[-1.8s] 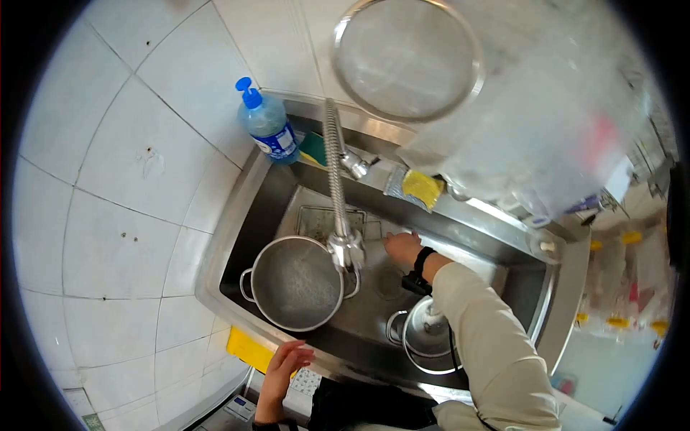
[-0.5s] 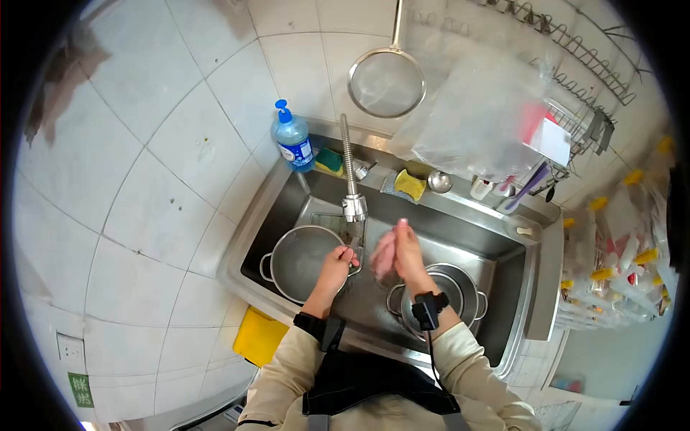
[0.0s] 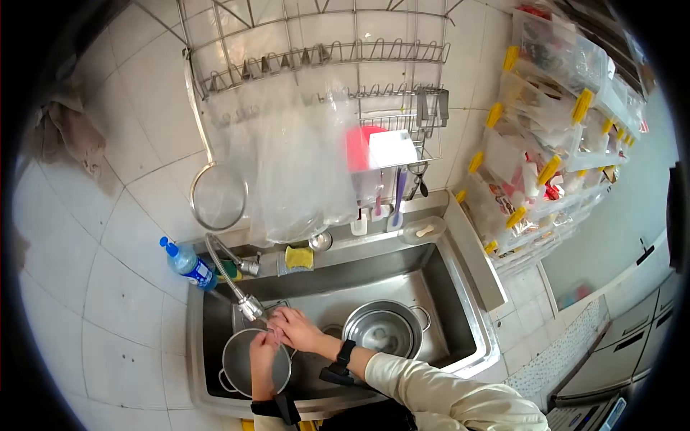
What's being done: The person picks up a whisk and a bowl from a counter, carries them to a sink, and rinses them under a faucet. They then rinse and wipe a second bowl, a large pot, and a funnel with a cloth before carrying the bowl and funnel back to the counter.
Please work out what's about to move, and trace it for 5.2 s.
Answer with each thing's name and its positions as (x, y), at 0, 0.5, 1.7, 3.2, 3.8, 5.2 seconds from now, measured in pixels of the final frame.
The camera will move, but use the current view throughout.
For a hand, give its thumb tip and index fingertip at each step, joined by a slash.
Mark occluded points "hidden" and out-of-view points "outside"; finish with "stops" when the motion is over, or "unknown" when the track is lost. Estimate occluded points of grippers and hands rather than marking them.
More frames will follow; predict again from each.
small rectangular metal mold: (274, 318) (283, 332) (294, 331) (280, 335) (286, 321) (277, 337)
pink dishcloth: (277, 331) (281, 326) (274, 335) (310, 350) (299, 344) (286, 340)
left hand: (270, 331)/(276, 335) (275, 344)/(278, 343) (284, 353)/(282, 347) (250, 334)/(256, 333) (265, 327)/(272, 323) (272, 346)/(263, 337)
right hand: (281, 332)/(270, 318) (272, 327)/(267, 329) (275, 338)/(269, 333) (300, 332)/(295, 328) (284, 322)/(284, 329) (288, 339)/(281, 334)

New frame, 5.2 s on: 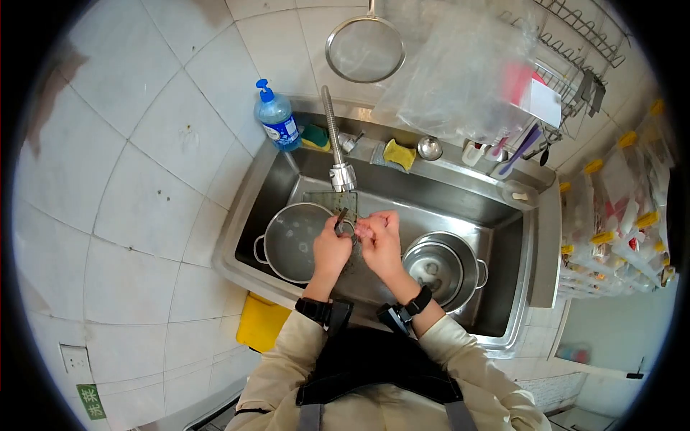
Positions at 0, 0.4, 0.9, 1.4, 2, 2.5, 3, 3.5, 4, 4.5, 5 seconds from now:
small rectangular metal mold: (345, 223) (347, 229) (358, 236) (353, 241) (445, 200) (607, 94) (597, 99) stops
pink dishcloth: (364, 230) (368, 228) (377, 233) (401, 245) (458, 244) hidden hidden hidden (426, 290) hidden hidden
left hand: (342, 230)/(335, 217) (349, 236)/(349, 227) (351, 241)/(353, 224) (354, 240)/(357, 217) (364, 230)/(365, 217) (337, 271)/(338, 266) (324, 263)/(328, 261) (358, 266)/(363, 264) (334, 271)/(342, 268) (351, 264)/(359, 261) (416, 266)/(423, 240)
right hand: (366, 229)/(364, 220) (368, 225)/(369, 216) (375, 232)/(374, 218) (392, 228)/(397, 224) (458, 222)/(461, 215) (613, 108)/(613, 105) (603, 120)/(608, 113) (454, 274)/(457, 272) (421, 302)/(426, 289) (415, 298)/(428, 289) (443, 292)/(443, 283)

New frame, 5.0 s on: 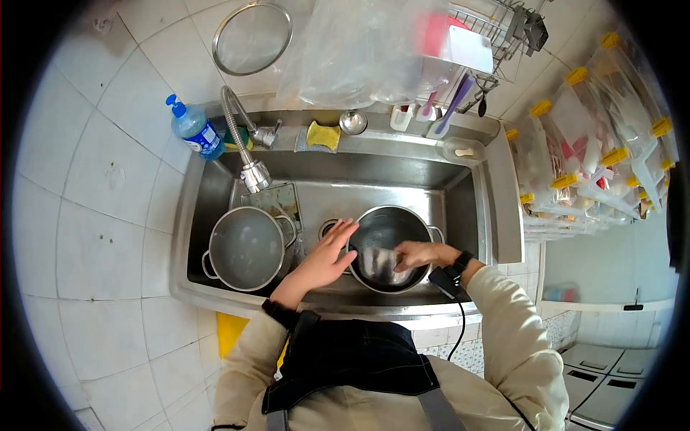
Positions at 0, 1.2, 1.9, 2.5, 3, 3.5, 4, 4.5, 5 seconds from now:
pink dishcloth: hidden (381, 189) (346, 204) (416, 203) (351, 213) (412, 220) (418, 241) (375, 240) (368, 219)
stainless steel mixing bowl: (386, 253) (345, 210) (366, 206) (362, 214) (366, 216) (353, 209) (370, 204) (348, 197) (339, 208)
left hand: (355, 251)/(356, 222) (298, 212)/(311, 217) (322, 207)/(342, 195) (309, 216)/(334, 217) (330, 225)/(334, 232) (284, 213)/(311, 204) (316, 212)/(337, 203) (328, 212)/(334, 198) (325, 238)/(310, 221)
right hand: (396, 270)/(395, 260) (385, 163)/(378, 149) (350, 235)/(334, 215) (425, 188)/(419, 172) (346, 248)/(329, 219) (415, 177)/(399, 169) (418, 224)/(419, 226) (383, 240)/(372, 216) (361, 236)/(356, 215)

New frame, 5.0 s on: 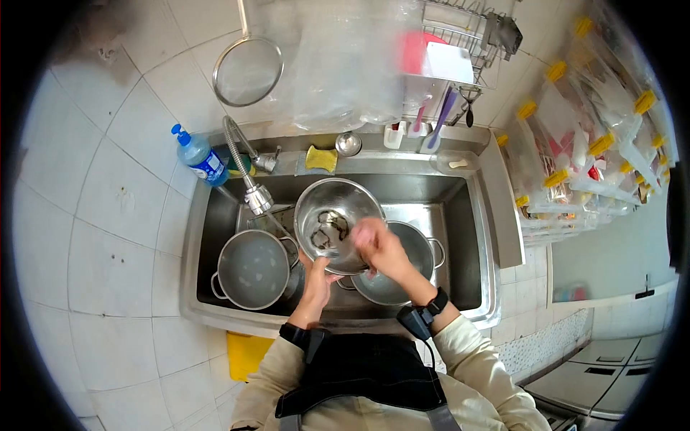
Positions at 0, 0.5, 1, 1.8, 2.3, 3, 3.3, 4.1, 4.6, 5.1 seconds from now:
pink dishcloth: (364, 234) (374, 250) (364, 240) (349, 211) (371, 225) (322, 213) (334, 197) (389, 217) (338, 222) (281, 266)
stainless steel mixing bowl: (339, 226) (348, 248) (341, 239) (343, 240) (324, 234) (351, 255) (341, 244) (341, 235) (316, 243) (298, 241)
left hand: (325, 255)/(312, 240) (310, 261)/(318, 250) (317, 267)/(327, 262) (313, 269)/(320, 257) (304, 272)/(311, 262) (321, 272)/(310, 247) (317, 263)/(302, 239) (310, 261)/(306, 247) (302, 267)/(298, 259) (283, 274)/(271, 261)
right hand: (359, 250)/(353, 230) (378, 263)/(373, 252) (376, 255)/(368, 253) (381, 219)/(372, 219) (392, 245)/(377, 234) (335, 227)/(322, 213) (346, 202)/(341, 188) (384, 221)/(387, 209) (338, 235)/(339, 222) (297, 270)/(290, 266)

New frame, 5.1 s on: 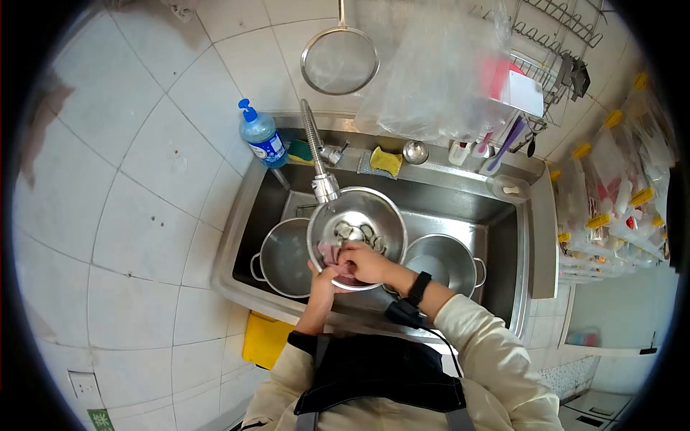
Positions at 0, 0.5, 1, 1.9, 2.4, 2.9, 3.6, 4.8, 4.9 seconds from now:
pink dishcloth: (335, 260) (355, 248) (420, 255) (432, 281) stops
stainless steel mixing bowl: (357, 238) (374, 247) (341, 245) (308, 260) (365, 240) (348, 225) (354, 215) (338, 225) (344, 235)
left hand: (337, 268)/(325, 252) (346, 272)/(340, 257) (321, 268)/(316, 257) (295, 286)/(291, 279) (335, 263)/(342, 260) (310, 231)/(325, 230) (319, 231)/(330, 223) (311, 266)/(320, 259) (305, 266)/(315, 259)
right hand: (350, 266)/(343, 261) (357, 252)/(354, 250) (450, 262)/(446, 257) (352, 287)/(356, 245) (407, 245)/(408, 246) (367, 248)/(366, 247) (385, 218)/(379, 218) (343, 217)/(338, 207) (345, 226)/(340, 219)

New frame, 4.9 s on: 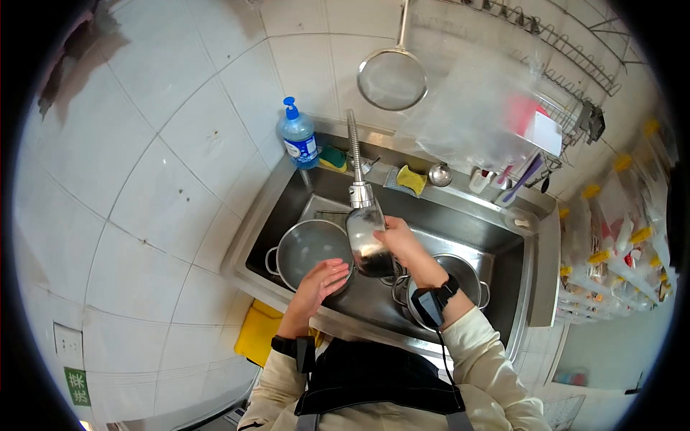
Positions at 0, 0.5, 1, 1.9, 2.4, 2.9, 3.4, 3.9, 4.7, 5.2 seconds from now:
stainless steel mixing bowl: (370, 239) (353, 264) (349, 249) (354, 264) (359, 259) (393, 242) (425, 216) (463, 229) (286, 404) outside
left hand: (330, 262)/(338, 258) (326, 276)/(334, 273) (325, 263)/(337, 261) (328, 281)/(340, 284) (330, 268)/(337, 276) (315, 267)/(320, 263) (279, 279)/(285, 273) (282, 327)/(286, 319) outside outside
right hand: (372, 231)/(368, 224) (381, 281)/(367, 273) (373, 282)/(367, 276) (397, 261)/(399, 259) (399, 264)/(398, 260) (424, 257)/(426, 261) (446, 248)/(450, 258) (483, 250)/(486, 257) (304, 391)/(301, 387) outside

